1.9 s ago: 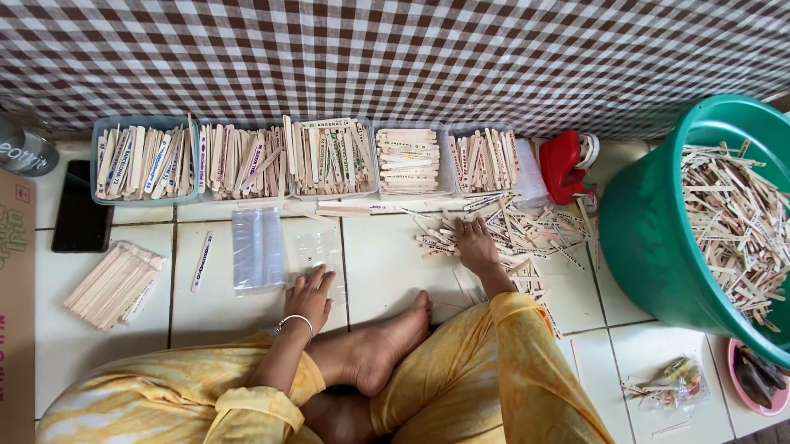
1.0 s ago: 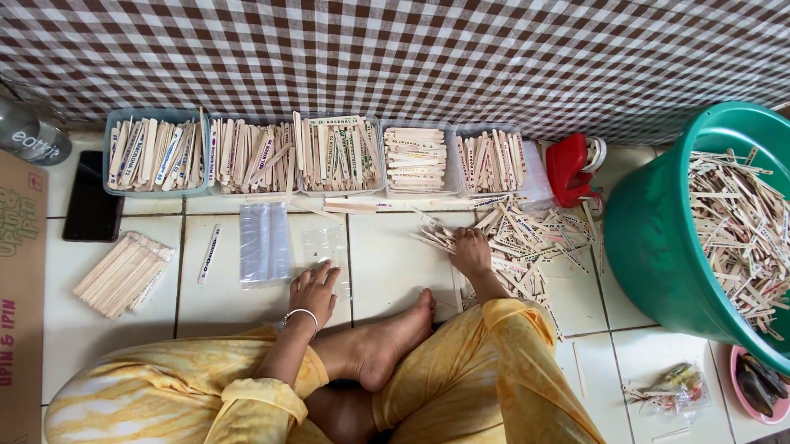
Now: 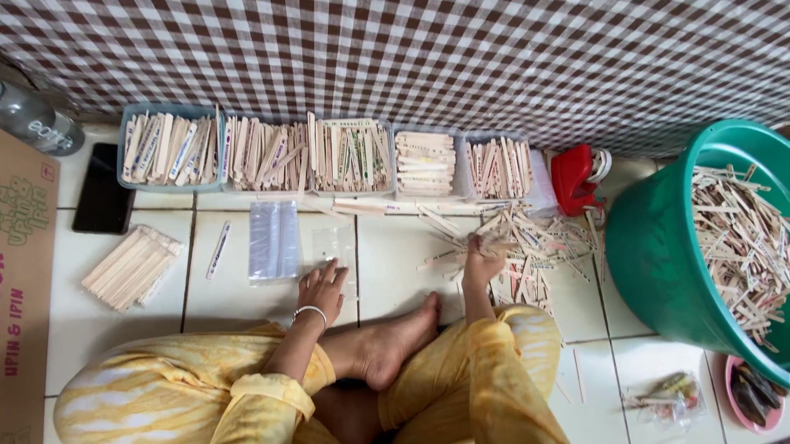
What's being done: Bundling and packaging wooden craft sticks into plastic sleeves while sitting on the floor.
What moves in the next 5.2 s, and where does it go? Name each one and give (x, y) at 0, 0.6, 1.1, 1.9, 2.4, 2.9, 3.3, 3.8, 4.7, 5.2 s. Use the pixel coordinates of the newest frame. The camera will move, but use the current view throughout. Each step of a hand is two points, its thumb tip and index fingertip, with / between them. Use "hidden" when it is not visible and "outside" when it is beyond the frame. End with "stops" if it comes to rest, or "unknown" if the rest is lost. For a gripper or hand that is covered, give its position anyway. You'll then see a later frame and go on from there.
bundle of wooden craft sticks: (489, 238) (441, 231) (445, 243) (470, 245) (460, 239) (475, 242) (478, 244) (469, 241) (393, 299) (380, 294)
left hand: (340, 298)/(344, 271) (341, 298)/(346, 272) (339, 296)/(345, 268) (342, 293)/(344, 265) (343, 296)/(347, 267) (343, 295)/(348, 267) (346, 297)/(350, 265) (354, 303)/(350, 263) (401, 298)/(407, 281) (397, 283)/(392, 274)
right hand: (471, 237)/(486, 232) (430, 266)/(449, 218) (444, 262)/(453, 246) (450, 234)/(466, 228) (439, 243)/(458, 232) (452, 240)/(466, 232) (456, 240)/(482, 233) (449, 242)/(467, 231) (391, 293)/(388, 282) (396, 306)/(397, 288)

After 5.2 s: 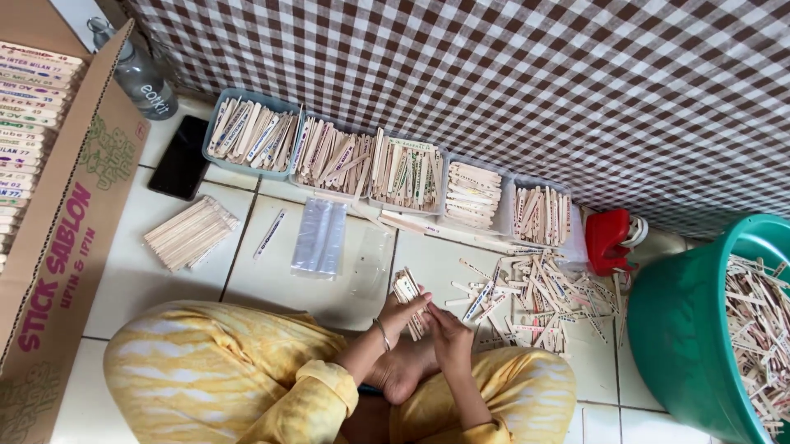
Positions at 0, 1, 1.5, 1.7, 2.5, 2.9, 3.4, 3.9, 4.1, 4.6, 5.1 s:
bundle of wooden craft sticks: (411, 303) (387, 325) (385, 327) (388, 326) (388, 319) (387, 320) (390, 321) (383, 320) stops
left hand: (429, 296)/(424, 288) (402, 325)/(398, 318) (402, 323)/(392, 318) (403, 325)/(399, 324) (401, 323)/(394, 316) (400, 319)/(396, 314) (400, 323)/(399, 315) (397, 320)/(393, 316) (399, 319)/(393, 310) (397, 316)/(390, 312) (388, 311)/(385, 315)
right hand: (425, 318)/(430, 301) (405, 336)/(410, 328) (404, 334)/(409, 321) (404, 336)/(410, 323) (409, 335)/(416, 322) (405, 331)/(414, 324) (410, 331)/(419, 325) (398, 331)/(410, 325) (402, 333)/(414, 319) (403, 328)/(417, 317) (386, 335)/(406, 320)

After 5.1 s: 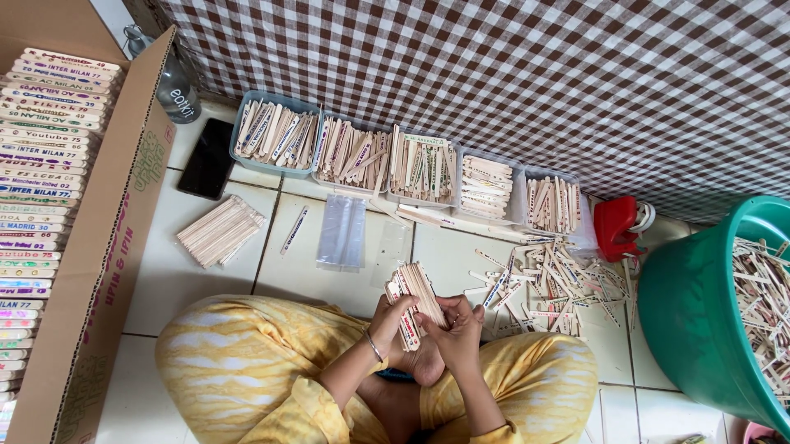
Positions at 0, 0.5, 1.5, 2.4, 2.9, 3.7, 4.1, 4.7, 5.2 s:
left hand: (417, 297)/(415, 301) (424, 302)/(416, 296) (422, 299)/(416, 288) (415, 283)/(406, 261) (415, 285)/(409, 270) (410, 280)/(416, 282) (419, 287)/(422, 282) (434, 299)/(427, 291) (429, 304)/(424, 296)
right hand: (417, 320)/(436, 304) (425, 317)/(444, 304) (429, 315)/(447, 303) (435, 303)/(436, 304) (430, 311)/(427, 300) (410, 313)/(429, 283) (417, 308)/(435, 281) (427, 312)/(441, 280) (428, 315)/(447, 280)

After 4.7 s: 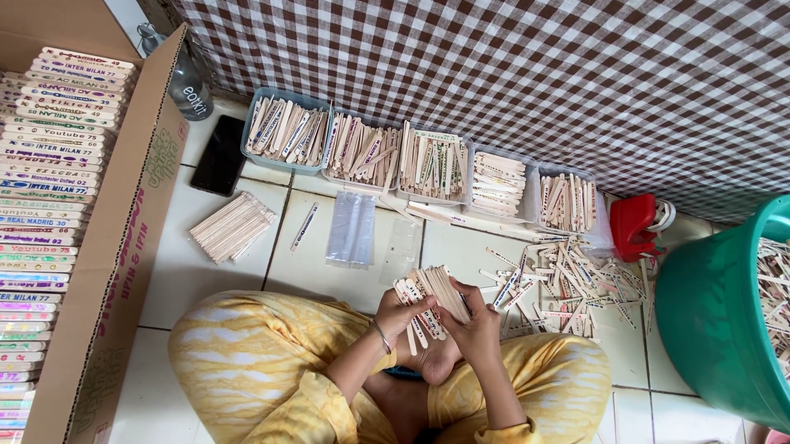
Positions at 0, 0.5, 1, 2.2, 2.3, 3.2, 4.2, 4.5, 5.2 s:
bundle of wooden craft sticks: (431, 301) (433, 303) (438, 298) (438, 296) (435, 296) (433, 295) (448, 292) (447, 291) (440, 308)
left hand: (443, 299)/(436, 291) (439, 304)/(433, 296) (436, 302)/(431, 300) (433, 294)/(436, 296) (431, 294)/(435, 287) (422, 287)/(420, 300) (435, 299)/(437, 297) (434, 299)/(422, 304) (431, 296)/(432, 274)
right hand: (436, 312)/(451, 280) (437, 315)/(457, 280) (436, 313)/(461, 279) (436, 310)/(460, 277) (431, 309)/(454, 278) (419, 320)/(457, 277) (430, 317)/(468, 277) (431, 318)/(469, 278) (431, 340)/(449, 288)

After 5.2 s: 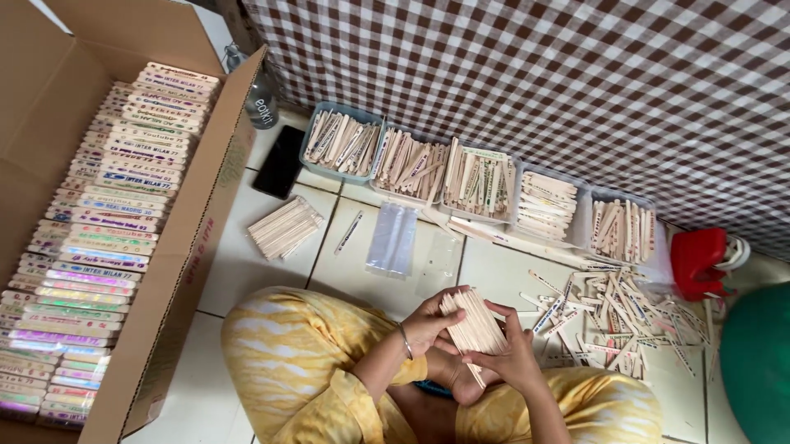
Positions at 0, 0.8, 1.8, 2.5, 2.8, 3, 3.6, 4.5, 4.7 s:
bundle of wooden craft sticks: (474, 327) (464, 320) (471, 287) (455, 289) (445, 277) (438, 274) (453, 267) (456, 270) (468, 268)
left hand: (465, 314)/(468, 292) (459, 299)/(465, 300) (464, 289)/(464, 285) (443, 269)/(446, 265) (437, 254)/(435, 254) (441, 255)/(438, 258) (446, 292)/(457, 261) (450, 295)/(459, 259) (444, 289)/(440, 252)
right hand: (462, 359)/(485, 308) (467, 334)/(466, 297) (250, 296)/(236, 221) (399, 115)/outside (448, 270)/(443, 248) (445, 286)/(448, 257) (454, 279)/(459, 255) (457, 296)/(454, 258) (476, 291)/(476, 259)

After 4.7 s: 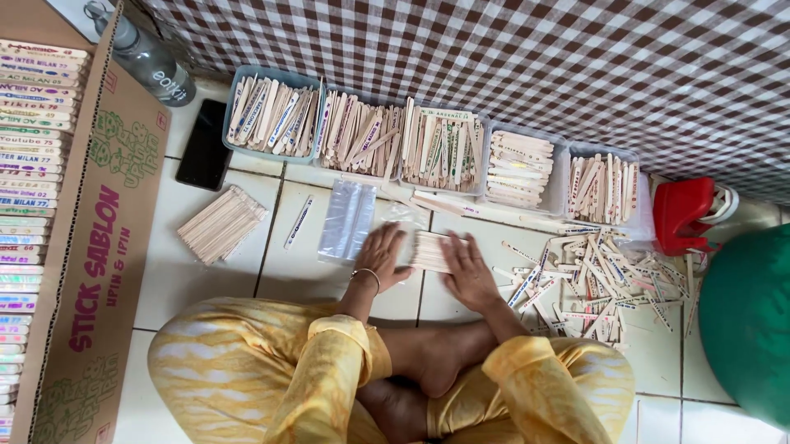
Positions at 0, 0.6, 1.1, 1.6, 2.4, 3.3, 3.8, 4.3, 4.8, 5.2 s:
bundle of wooden craft sticks: (433, 252) (456, 255) (462, 267) (425, 300) (427, 301) (433, 281) (428, 268) (422, 275) stops
clear plastic sleeve: (396, 232) (394, 235) (392, 228) (386, 228) (394, 229) (405, 231) (390, 246) (374, 270) (374, 273) (377, 276)
left hand: (410, 274)/(403, 234) (400, 277)/(405, 269) (400, 266)/(400, 266) (408, 263)/(402, 265) (410, 272)/(410, 271) (408, 273)/(415, 274) (416, 285)/(418, 280) (416, 306)/(417, 263) (419, 293)/(421, 267) (419, 300)/(421, 250)
right hand: (443, 275)/(441, 241) (458, 280)/(464, 245) (466, 292)/(473, 258) (436, 329)/(433, 289) (437, 330)/(434, 292) (439, 309)/(444, 272) (432, 296)/(434, 261) (418, 304)/(425, 260) (428, 269)/(434, 247) (440, 257)/(446, 256)

